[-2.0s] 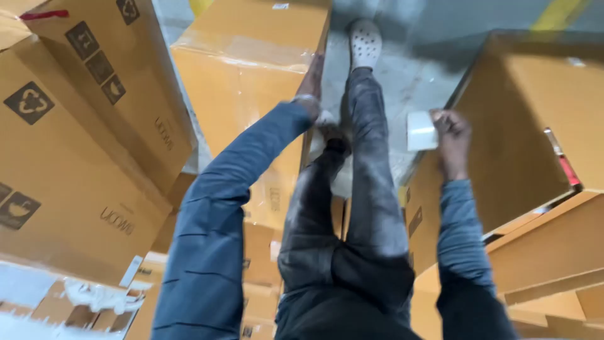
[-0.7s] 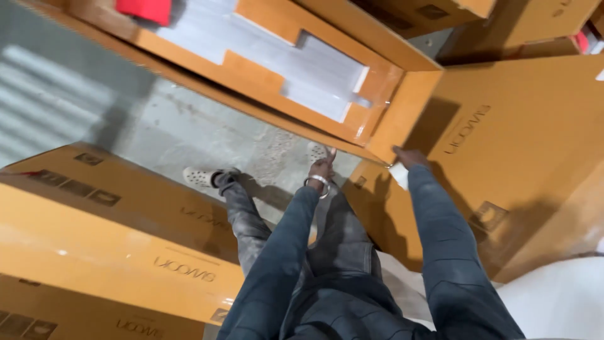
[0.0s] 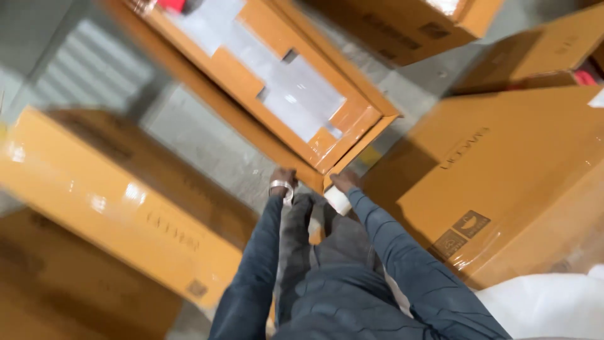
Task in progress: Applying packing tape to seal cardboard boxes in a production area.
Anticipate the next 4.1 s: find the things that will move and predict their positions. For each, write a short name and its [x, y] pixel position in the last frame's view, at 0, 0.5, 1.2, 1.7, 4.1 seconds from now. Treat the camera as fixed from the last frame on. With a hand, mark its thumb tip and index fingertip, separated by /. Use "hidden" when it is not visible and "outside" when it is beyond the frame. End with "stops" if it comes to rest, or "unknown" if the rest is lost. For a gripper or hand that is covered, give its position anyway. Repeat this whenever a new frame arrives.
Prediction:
roll of clear packing tape: [337, 199] [257, 209] [297, 40] outside hidden
long Swoon cardboard box with red ribbon: [260, 80] [218, 89] [216, 67] [213, 61] [164, 159]
left hand: [293, 168]/[295, 177] [205, 174]/[207, 179] [276, 169]/[265, 190] [279, 172]/[278, 187] [241, 313]/[260, 319]
right hand: [332, 175]/[338, 180] [241, 195]/[244, 195] [288, 39]/[284, 36] outside outside

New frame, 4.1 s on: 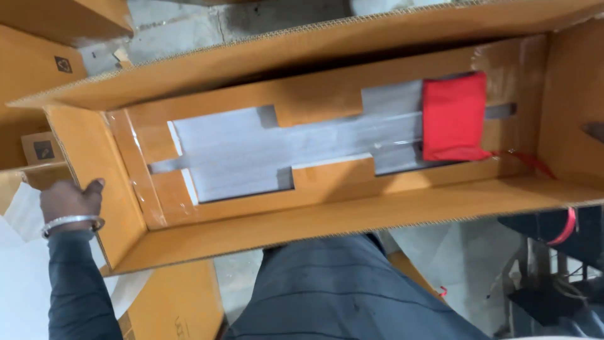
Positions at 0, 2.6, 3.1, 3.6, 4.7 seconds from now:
long Swoon cardboard box with red ribbon: [321, 142] [279, 102] [285, 99] [298, 104] [299, 114]
left hand: [104, 185]/[82, 204] [73, 137]/[54, 153] [83, 126]/[64, 139] [119, 115]/[104, 124] [183, 175]/[179, 160]

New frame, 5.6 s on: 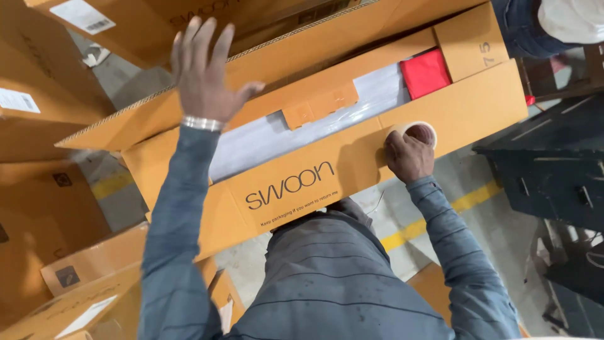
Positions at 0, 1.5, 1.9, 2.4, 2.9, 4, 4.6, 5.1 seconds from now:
roll of clear packing tape: [416, 138] [410, 132] [411, 129] [402, 81] [460, 37] [426, 39] [398, 90] [334, 100]
long Swoon cardboard box with red ribbon: [316, 123] [327, 132] [322, 139] [324, 134] [333, 128] [321, 134] [325, 136] [329, 135]
left hand: [266, 91]/[235, 41] [286, 121]/[278, 106] [311, 169]/[285, 132] [319, 156]/[290, 125] [376, 135]/[353, 100] [374, 129]/[343, 102] [330, 79]/[326, 71] [336, 91]/[337, 77]
right hand: [388, 146]/[391, 144] [388, 138]/[389, 138] [384, 135]/[389, 134] [379, 94]/[380, 93] [427, 65]/[429, 55] [402, 70]/[404, 63] [385, 110]/[382, 103] [337, 102]/[336, 79]

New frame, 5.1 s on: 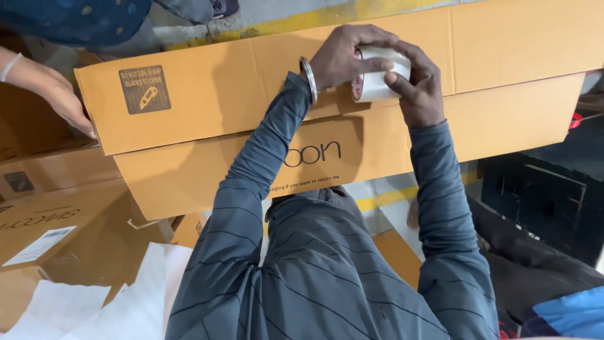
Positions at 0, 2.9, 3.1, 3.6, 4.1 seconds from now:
roll of clear packing tape: [381, 75] [385, 175] [378, 170] [376, 173] [371, 150]
left hand: [390, 65]/[395, 44] [347, 106]/[337, 83] [344, 106]/[333, 77] [342, 109]/[336, 75] [374, 155]/[383, 140]
right hand: [384, 79]/[391, 46] [382, 166]/[381, 161] [381, 170]/[389, 160] [373, 171]/[375, 166] [359, 151]/[374, 134]

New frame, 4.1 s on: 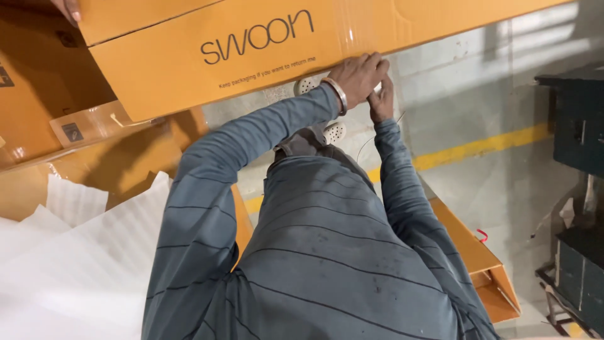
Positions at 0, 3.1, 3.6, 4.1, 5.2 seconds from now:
roll of clear packing tape: [377, 86] [137, 50] [273, 3] outside outside
right hand: [364, 87]/[381, 67] [135, 44]/[116, 24] [281, 8]/outside outside outside

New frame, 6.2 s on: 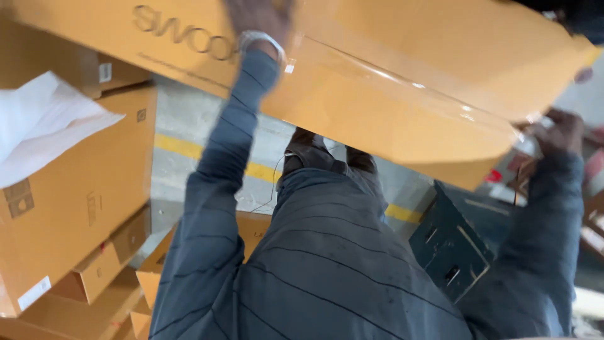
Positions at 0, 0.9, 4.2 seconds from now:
roll of clear packing tape: [533, 135] [493, 123] [458, 200]
left hand: [321, 6]/outside [515, 126]/[524, 104] unknown
right hand: [529, 126]/[532, 116] [492, 101]/[493, 91] [449, 201]/[455, 195]

